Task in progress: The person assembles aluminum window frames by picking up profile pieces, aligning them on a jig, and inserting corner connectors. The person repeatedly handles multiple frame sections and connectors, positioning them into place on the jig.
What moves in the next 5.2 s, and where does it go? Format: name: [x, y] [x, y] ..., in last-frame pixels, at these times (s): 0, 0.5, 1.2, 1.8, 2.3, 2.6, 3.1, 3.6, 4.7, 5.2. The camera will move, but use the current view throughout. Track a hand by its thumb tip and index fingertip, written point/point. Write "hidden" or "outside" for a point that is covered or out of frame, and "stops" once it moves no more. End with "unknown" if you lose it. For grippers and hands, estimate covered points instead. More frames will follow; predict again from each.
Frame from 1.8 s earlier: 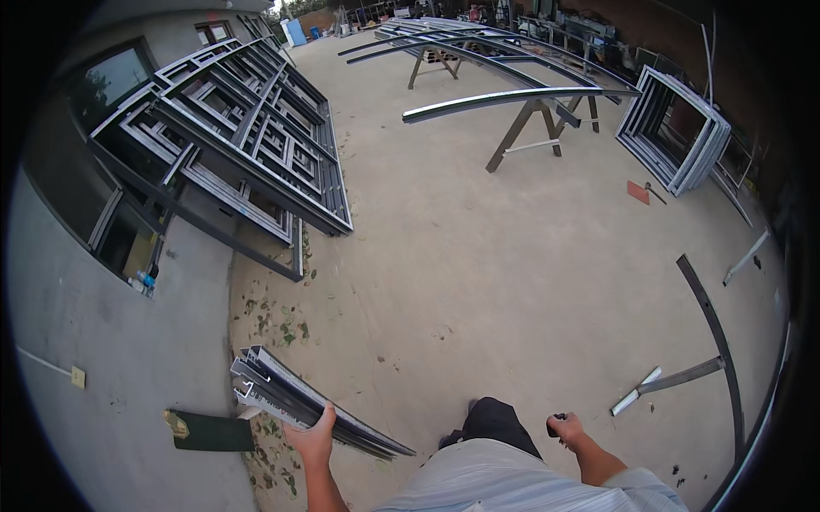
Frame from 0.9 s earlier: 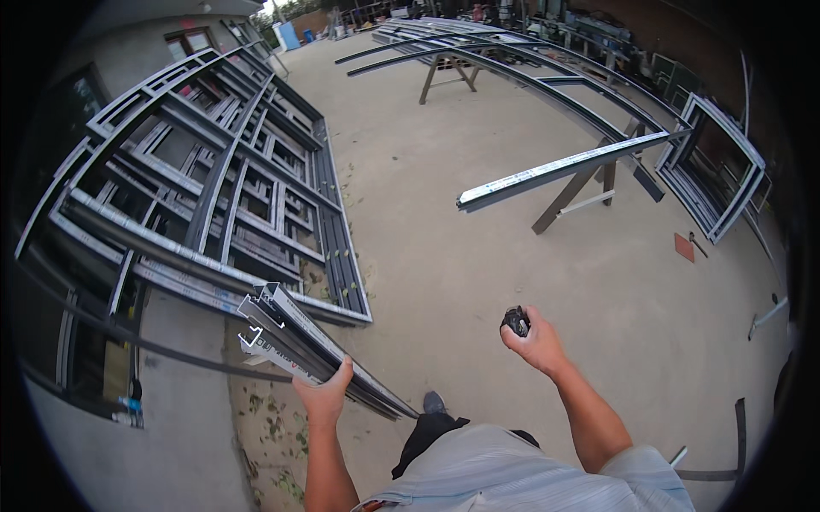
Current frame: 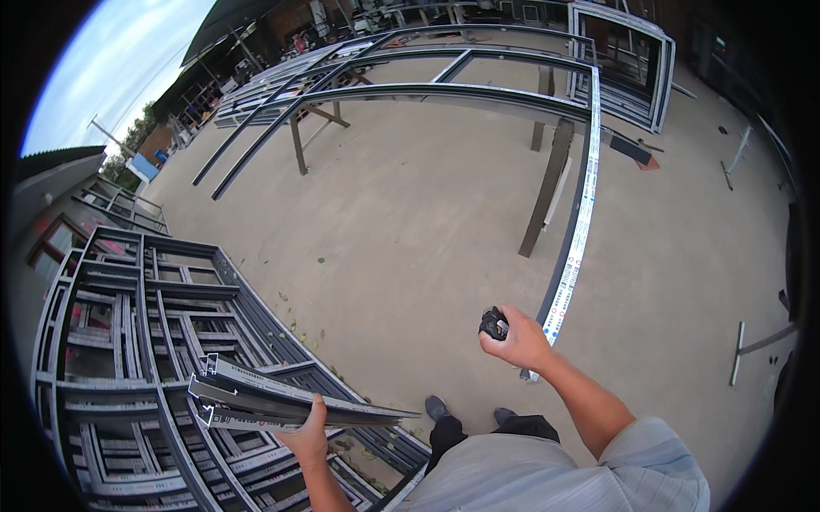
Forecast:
black tape measure: [493, 324] [464, 271] [449, 161] [471, 132] [574, 84] [610, 99] [615, 124] [597, 102] stops
aluminum profile with white printed film: [282, 421] [260, 292] [289, 195] [327, 137] [362, 120] [386, 105] [403, 94] [425, 95] [430, 95] [431, 90]
dark gray aluminum profile: hidden hidden hidden hidden hidden hidden hidden [440, 104] [442, 96] [447, 86]
left hand: [317, 396]/[279, 384] [294, 281]/[274, 269] [314, 187]/[303, 185] [346, 136]/[338, 132] [381, 120]/[371, 120] [406, 110]/[399, 110] [423, 103]/[417, 99] [442, 98]/[437, 99] [440, 101]/[441, 103] [444, 94]/[443, 97]
right hand: [483, 338]/[498, 317] [454, 279]/[477, 273] [441, 164]/[462, 168] [465, 135]/[482, 140] [569, 86]/[585, 90] [604, 101]/[621, 104] [607, 125]/[625, 126] [501, 96]/[510, 94] [435, 78]/[441, 79] [445, 74]/[448, 78]

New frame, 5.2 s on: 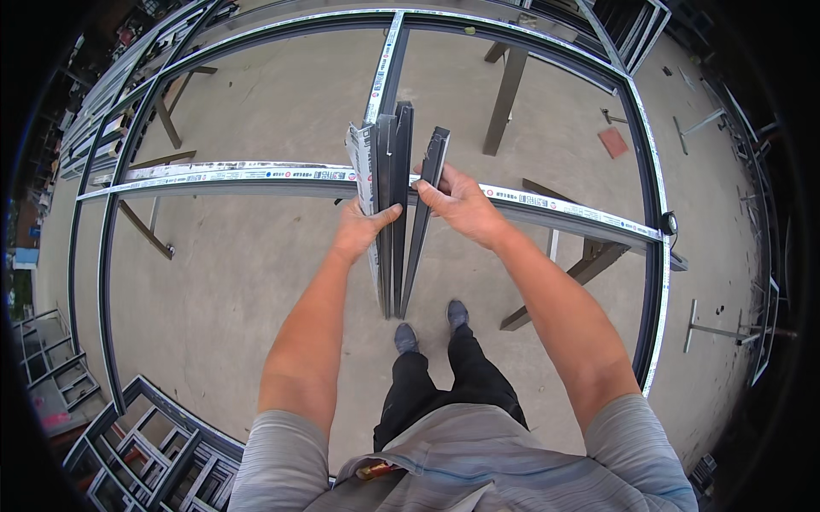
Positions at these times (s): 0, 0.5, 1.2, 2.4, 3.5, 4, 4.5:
aluminum profile with white printed film: [368, 205] [371, 199] [363, 190] [366, 232] stops
gray aluminum profile with peeling film: [384, 205] [384, 199] [385, 197] [377, 231] stops
dark gray aluminum profile: [422, 215] [435, 214] [443, 213] [444, 211] [421, 242] [436, 239] [437, 234]
dark gray aluminum profile: [401, 202] [407, 204] [407, 204] [407, 204] [411, 244] [417, 238] [417, 238]
left hand: [400, 208]/[393, 200] [394, 195]/[384, 187] [388, 204]/[359, 196] [366, 304]/[354, 303] [351, 358]/[352, 362] [352, 353]/[353, 356] [355, 361]/[356, 364]
right hand: [418, 182]/[415, 173] [435, 181]/[434, 176] [446, 177]/[451, 173] [467, 182]/[481, 178] [429, 197]/[448, 202] [443, 204]/[462, 214] [447, 195]/[470, 212]

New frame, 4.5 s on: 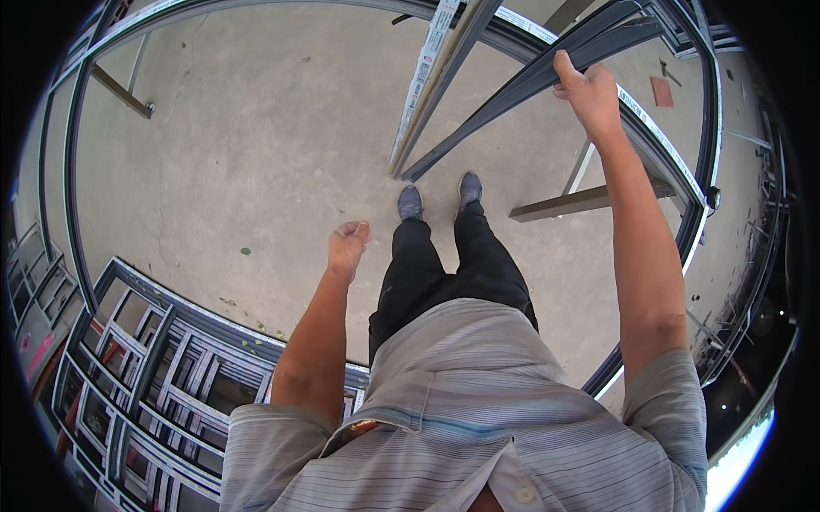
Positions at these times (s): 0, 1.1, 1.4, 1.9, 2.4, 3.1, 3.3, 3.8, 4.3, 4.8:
aluminum profile with white printed film: [422, 77] [422, 77] [422, 77] [422, 77] [422, 77] [422, 77] [422, 77] [443, 21] [440, 38] [613, 253]
gray aluminum profile with peeling film: [442, 79] [442, 79] [442, 79] [442, 79] [442, 79] [469, 40] stops
dark gray aluminum profile: [525, 90] [518, 138] [525, 104] [497, 72] [499, 72] [531, 89] stops
left hand: [365, 222]/[364, 226] [378, 225]/[376, 228] [371, 218]/[370, 220] [363, 209]/[360, 212] [361, 211]/[359, 214] [356, 215]/[355, 218] [357, 213]/[356, 216] [356, 213]/[355, 216] [370, 189]/[374, 197] [345, 126]/[394, 116]
right hand: [552, 53]/[564, 83] [642, 92]/[632, 98] [547, 76]/[555, 92] [506, 44]/[524, 56] [499, 23]/[518, 32] [484, 3]/[504, 15] outside/[528, 3] outside [449, 5]/[479, 22] [723, 342]/[717, 309]

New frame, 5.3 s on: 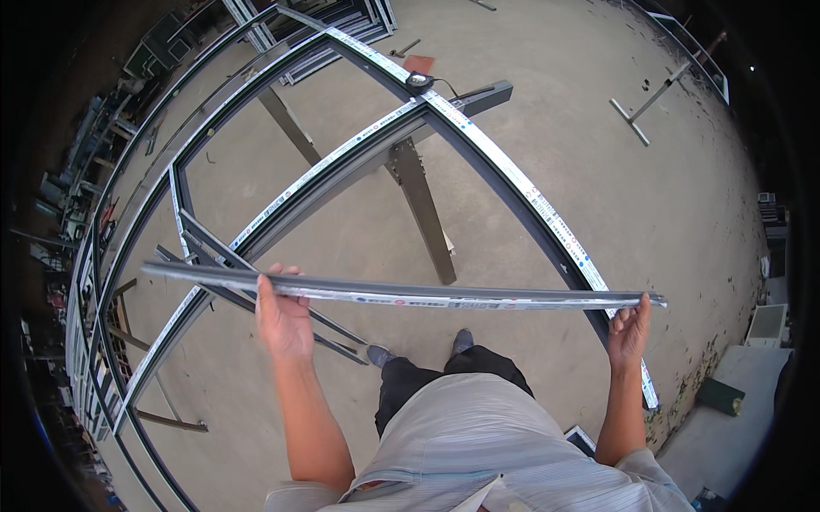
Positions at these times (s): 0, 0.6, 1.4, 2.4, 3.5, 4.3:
aluminum profile with white printed film: [416, 296] [513, 272] [523, 274] [557, 308] [581, 330] [560, 319]
left hand: [258, 282]/[277, 267] [511, 221]/[513, 237] [516, 210]/[513, 222] [474, 168]/[474, 174] [564, 306]/[591, 270] [565, 308]/[578, 279]
right hand: [648, 295]/[633, 300] [639, 444]/[629, 445] [626, 432]/[618, 432] [634, 389]/[617, 380] [634, 384]/[620, 379] [608, 377]/[600, 387]

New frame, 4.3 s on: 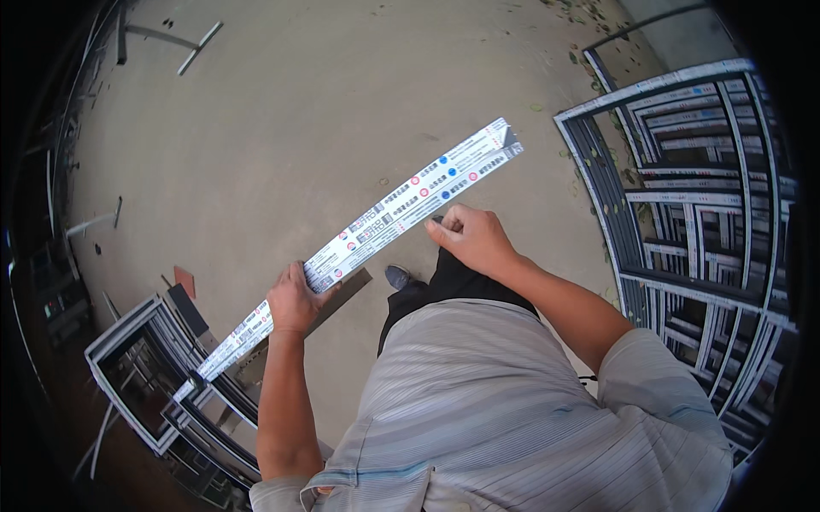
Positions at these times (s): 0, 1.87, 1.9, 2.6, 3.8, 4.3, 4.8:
aluminum profile with white printed film: [365, 250] [245, 342] [245, 343] [278, 318] [319, 293] [359, 277] [278, 310]
left hand: [336, 286]/[303, 270] [263, 332]/[237, 321] [260, 332]/[233, 322] [254, 324]/[274, 314] [260, 313]/[272, 306] [270, 316]/[286, 308] [335, 300]/[359, 295]
right hand: [429, 230]/[448, 229] [410, 225]/[389, 184] [406, 227]/[385, 186] [388, 240]/[373, 215] [361, 240]/[359, 228] [383, 233]/[372, 224] [409, 205]/[379, 177]

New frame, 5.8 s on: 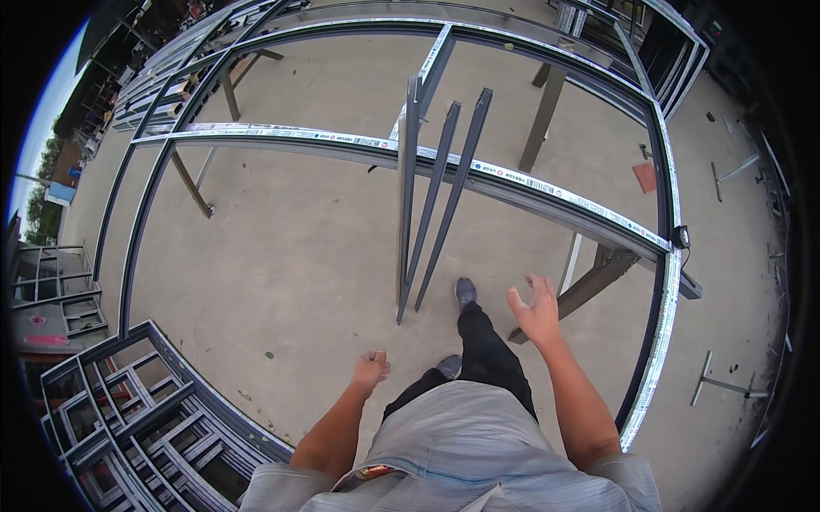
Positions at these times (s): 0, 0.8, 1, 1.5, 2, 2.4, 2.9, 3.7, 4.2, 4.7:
gray aluminum profile with peeling film: [407, 186] [417, 198] [401, 209] [276, 273] [204, 353] [178, 382] [165, 414] [139, 419] [125, 398] [112, 363]
dark gray aluminum profile: [430, 205] [439, 192] [427, 200] [326, 225] [219, 233] [179, 249] [151, 280] [132, 326] [118, 328] [119, 296]
dark gray aluminum profile: [455, 195] [455, 198] [444, 205] [351, 223] [242, 223] [195, 239] [163, 268] [139, 318] [126, 323] [127, 295]
left hand: [384, 350]/[385, 358] [426, 160]/[416, 159] [403, 172]/[394, 173] [230, 266]/[234, 263] [163, 348]/[165, 346] [145, 369]/[146, 368] [135, 423]/[142, 425] [118, 437]/[124, 439] [105, 399]/[108, 400] [94, 359]/[96, 359]
right hand: [514, 291]/[529, 275] [437, 149]/[438, 150] [421, 157]/[423, 158] [281, 207]/[288, 204] [180, 244]/[185, 236] [146, 255]/[152, 249] [126, 284]/[129, 279] [111, 340]/[112, 336] [99, 332]/[100, 328] [99, 297]/[102, 293]

